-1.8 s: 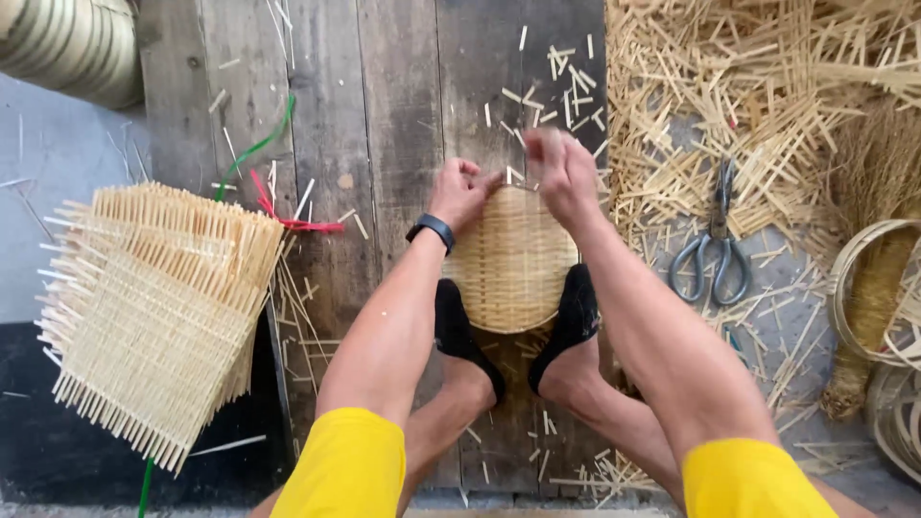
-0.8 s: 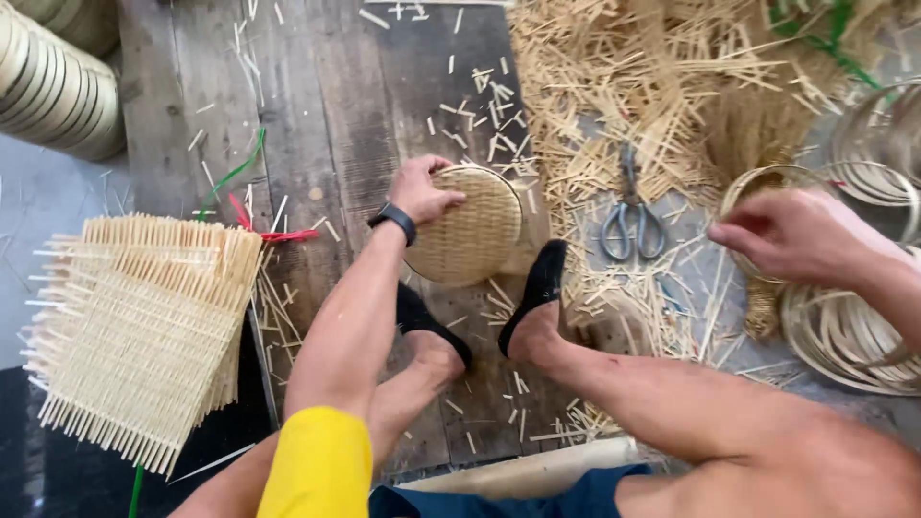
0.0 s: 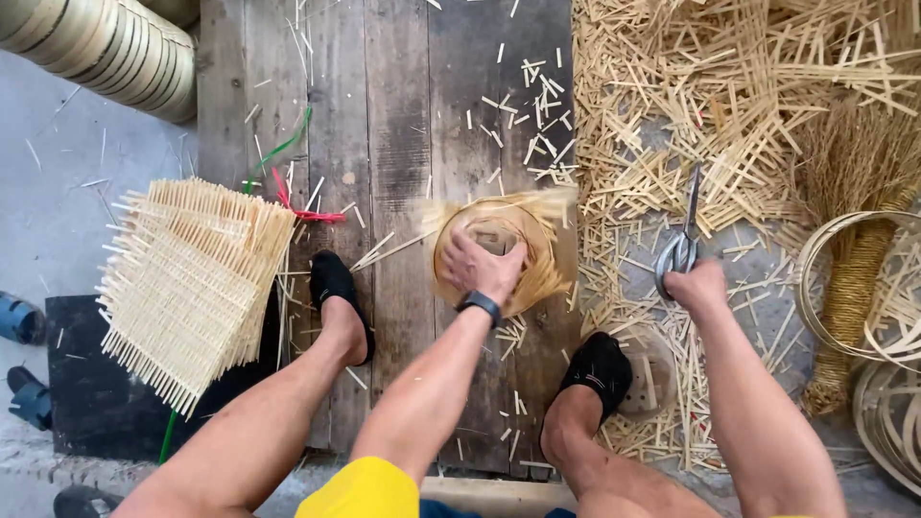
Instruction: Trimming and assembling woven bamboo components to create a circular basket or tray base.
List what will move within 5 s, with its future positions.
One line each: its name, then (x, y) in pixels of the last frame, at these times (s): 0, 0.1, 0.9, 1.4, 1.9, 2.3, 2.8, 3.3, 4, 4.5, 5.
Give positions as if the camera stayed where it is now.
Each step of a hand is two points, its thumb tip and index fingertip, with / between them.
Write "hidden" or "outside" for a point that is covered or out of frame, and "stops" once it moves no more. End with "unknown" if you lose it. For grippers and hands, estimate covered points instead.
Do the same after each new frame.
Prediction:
large metal scissors: (684, 242) (689, 261) (621, 252) (606, 244) (607, 241) (618, 239) (630, 252) (625, 247) (627, 252) (616, 246) (617, 251)
round wooden mold with handle: (497, 252) (497, 248) (520, 257) (537, 271) (530, 258) (536, 256) (530, 254) (525, 250) (529, 259) (531, 262) (534, 267)
round woven bamboo tray: (499, 255) (500, 251) (521, 260) (533, 273) (527, 259) (533, 256) (529, 254) (525, 250) (528, 259) (530, 261) (532, 267)
left hand: (519, 248)/(455, 226) (526, 259)/(470, 209) (546, 275)/(527, 214) (537, 302)/(563, 240) (561, 262)/(536, 220) (552, 286)/(553, 239) (544, 283)/(543, 224) (550, 273)/(496, 203) (522, 301)/(546, 213) (560, 296)/(560, 227) (532, 311)/(569, 273)
right hand: (668, 280)/(690, 271) (676, 298)/(688, 288) (638, 266)/(661, 261) (622, 260)/(655, 244) (617, 256)/(647, 240) (634, 255)/(659, 246) (650, 265)/(661, 260) (647, 257)/(653, 262) (649, 261)/(662, 253) (625, 257)/(653, 233) (635, 258)/(653, 230)

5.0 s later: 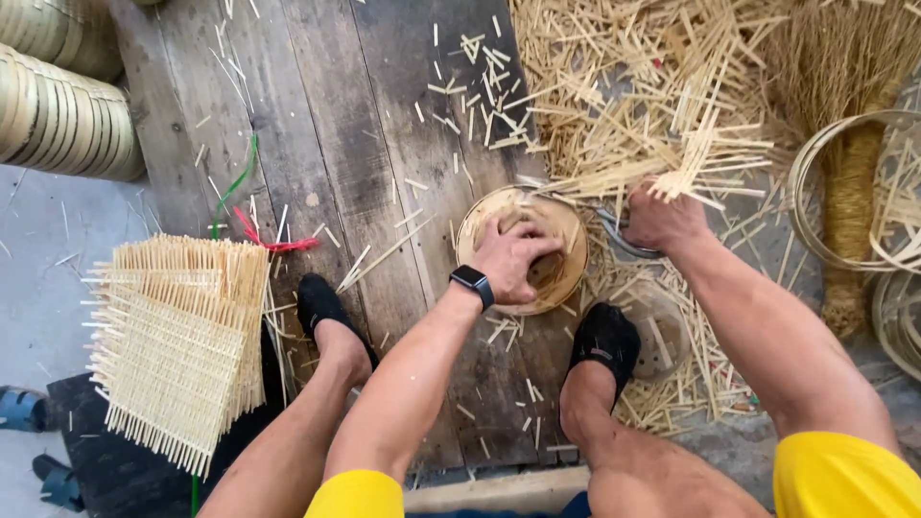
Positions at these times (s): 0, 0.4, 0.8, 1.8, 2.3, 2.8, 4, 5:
large metal scissors: (604, 216) (674, 161) (688, 188) stops
round wooden mold with handle: (522, 250) (523, 255) (533, 265) (530, 251) (519, 253) (522, 278) (540, 282) (493, 246)
round woven bamboo tray: (521, 250) (525, 253) (535, 263) (533, 256) (521, 253) (514, 242) outside outside
woven bamboo mat: (171, 376) (171, 376) (171, 376) (171, 376) (171, 376) (171, 376) (171, 376) (100, 267)
left hand: (529, 296)/(559, 249) (501, 198)/(499, 181) (531, 197)/(520, 201) (468, 267)/(478, 264) (472, 281)/(475, 295) (464, 272)/(468, 248) (506, 278)/(516, 283) (177, 283)/(153, 256)
right hand: (625, 219)/(638, 186) (652, 207)/(676, 196) (580, 235)/(584, 228) (590, 255)/(589, 260) (578, 274)/(594, 257) (515, 282)/(548, 256) (585, 285)/(556, 270) (571, 243)/(570, 240)

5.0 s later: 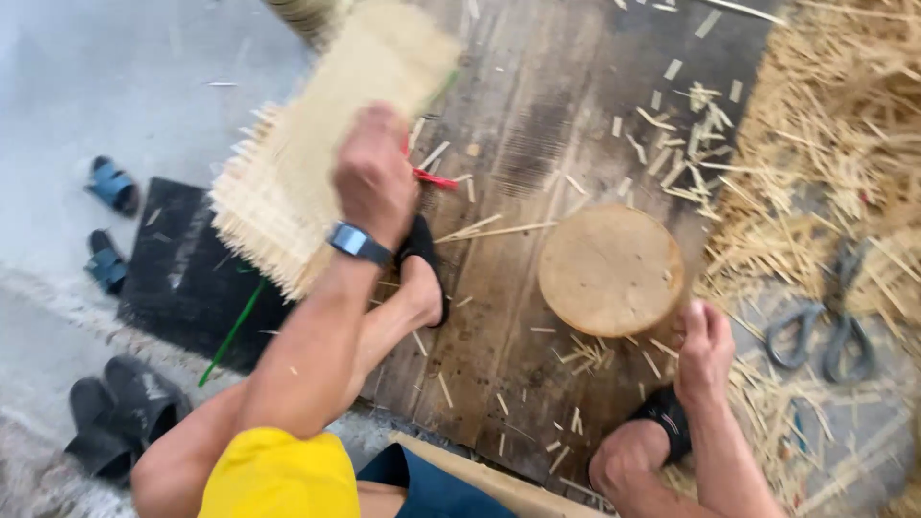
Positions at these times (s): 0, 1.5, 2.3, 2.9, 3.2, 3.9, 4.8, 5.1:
woven bamboo mat: (367, 94) (650, 279) (650, 279) (650, 279) (650, 279) (650, 279) (651, 278) (665, 294)
bamboo rim hoop: hidden outside (664, 362) (665, 354) (648, 286) (642, 287) (638, 300) (662, 306)
left hand: (394, 141)/(396, 109) (553, 221)/(519, 192) (618, 219)/(629, 241) (609, 229)/(612, 210) (582, 258)/(579, 247) (577, 260)/(570, 252) (632, 239)/(623, 225) (664, 242)/(663, 239)
right hand: (693, 305)/(685, 303) outside (829, 283)/(794, 311) (794, 302)/(790, 297) (730, 307)/(740, 301) (720, 303)/(732, 301) (645, 321)/(680, 276) (596, 344)/(608, 301)

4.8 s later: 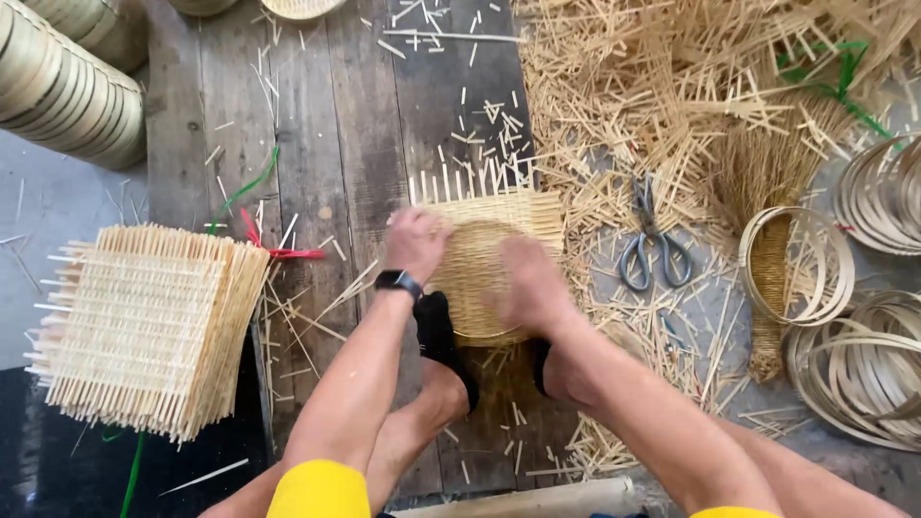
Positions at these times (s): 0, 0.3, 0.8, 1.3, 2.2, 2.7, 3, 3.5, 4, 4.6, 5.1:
large metal scissors: (651, 237) (651, 237) (651, 237) (651, 237) (651, 237) (651, 237) (651, 237) (654, 246) (588, 265) (626, 262) (595, 270)
round wooden mold with handle: hidden hidden hidden hidden hidden hidden (501, 254) (498, 264) (498, 259) (515, 269) (511, 272)
woven bamboo mat: (482, 259) (499, 267) (494, 286) (486, 279) (476, 285) (501, 238) (504, 253) (503, 263) (501, 255) (518, 270) (513, 275)
bamboo rim hoop: (482, 281) (501, 277) (494, 290) (486, 282) (476, 287) (500, 239) (501, 258) (498, 266) (498, 261) (515, 269) (511, 272)
left hand: (455, 233)/(445, 225) (480, 225)/(480, 224) (482, 218)/(480, 219) (480, 215)/(466, 232) (420, 251)/(423, 263) (504, 220)/(494, 190) (494, 307)/(508, 287) (519, 290)/(505, 236) (529, 277)/(501, 230) (513, 310)/(510, 230) (526, 300)/(508, 232)
right hand: (494, 295)/(502, 248) (468, 334)/(458, 293) (498, 228)/(498, 226) (504, 220)/(502, 218) (425, 232)/(452, 236) (714, 288)/(720, 288) (633, 275)/(656, 257) (630, 291)/(637, 279) (555, 293)/(563, 308) (616, 288)/(639, 273) (600, 285)/(614, 279)

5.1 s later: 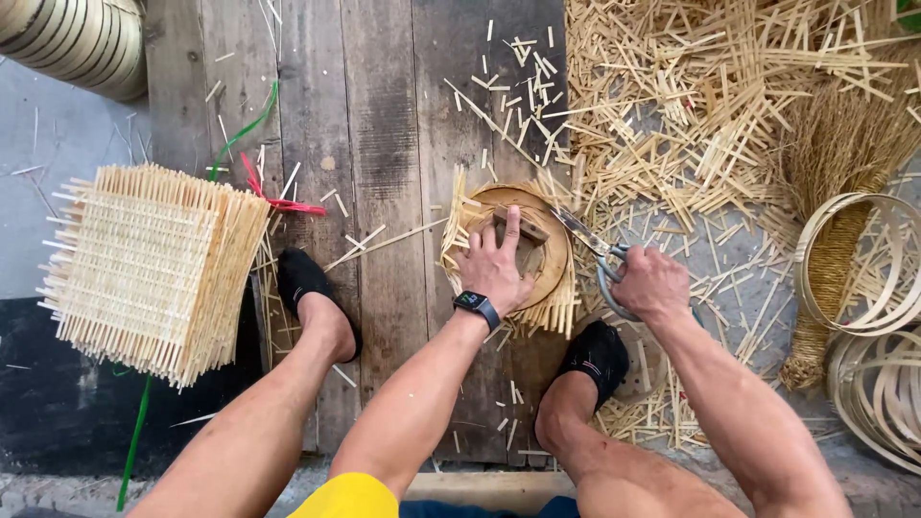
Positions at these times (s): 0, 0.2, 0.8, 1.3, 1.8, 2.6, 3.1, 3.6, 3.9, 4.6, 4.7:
large metal scissors: (604, 256) (604, 241) (609, 245) (606, 240) (603, 232) (601, 239) (601, 240) (598, 254) (612, 257) (604, 246) (599, 243)
round wooden mold with handle: (511, 248) (518, 251) (507, 257) (505, 254) (503, 255) (515, 256) (513, 257) (517, 262) (511, 266) stops
bamboo rim hoop: (511, 248) (518, 251) (507, 257) (505, 254) (503, 255) (515, 256) (513, 257) (517, 262) (511, 266) stops
left hand: (526, 278)/(510, 202) (526, 284)/(525, 210) (514, 290)/(525, 216) (524, 289)/(528, 232) (508, 289)/(537, 261) (534, 284)/(495, 212) (534, 283)/(493, 209) (514, 294)/(521, 222) (497, 293)/(533, 233) (528, 294)/(535, 239) (527, 301)/(542, 250)
right hand: (619, 267)/(639, 261) (609, 252)/(645, 237) (631, 238)/(644, 239) (622, 243)/(644, 251) (610, 243)/(643, 232) (627, 250)/(637, 235) (613, 252)/(635, 248) (605, 251)/(628, 219) (612, 262)/(634, 255) (623, 245)/(638, 246) (607, 244)/(634, 234)

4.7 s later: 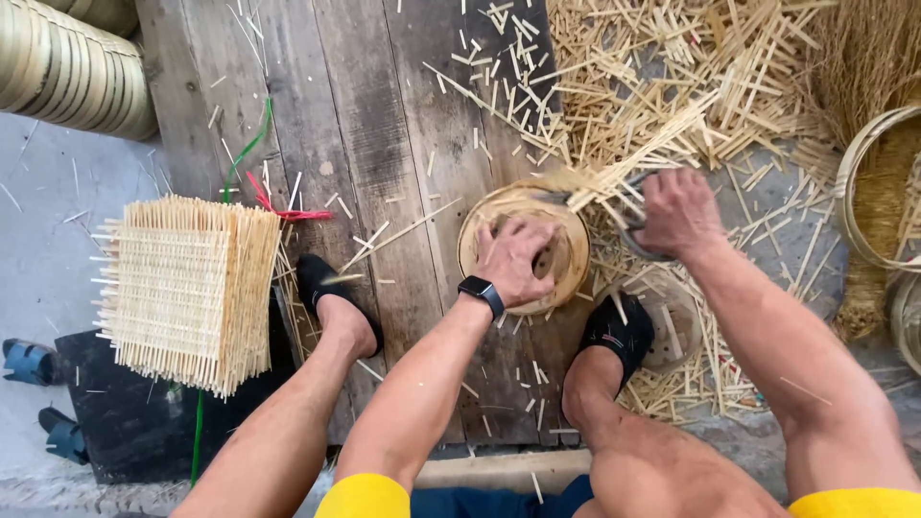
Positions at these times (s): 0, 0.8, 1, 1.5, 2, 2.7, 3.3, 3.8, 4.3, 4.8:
large metal scissors: (622, 210) (604, 199) (605, 199) (645, 196) (617, 198) (698, 163) (709, 165) stops
round wooden mold with handle: (525, 249) (522, 253) (521, 254) (521, 251) (523, 252) (534, 258) (540, 268) (535, 271) (543, 258) (538, 244)
woven bamboo mat: (525, 249) (522, 253) (521, 254) (521, 251) (523, 252) (534, 258) (541, 268) (535, 271) (546, 263) (538, 248)
bamboo rim hoop: (525, 249) (522, 253) (521, 254) (521, 251) (523, 252) (534, 258) (541, 268) (535, 271) (546, 263) (538, 248)
left hand: (549, 282)/(559, 227) (523, 291)/(555, 269) (525, 291)/(555, 267) (554, 257)/(540, 222) (556, 258)/(546, 223) (551, 234)/(525, 192) (550, 215)/(538, 199) (483, 245)/(476, 236) (483, 269)/(486, 267) (493, 281)/(497, 277)
right hand: (632, 210)/(661, 194) (648, 200)/(649, 190) (638, 196)/(647, 186) (651, 220)/(683, 194) (632, 221)/(653, 201) (689, 209)/(721, 188) (587, 233)/(594, 232) (596, 269)/(598, 266) (607, 268)/(605, 274) (592, 264)/(599, 267)

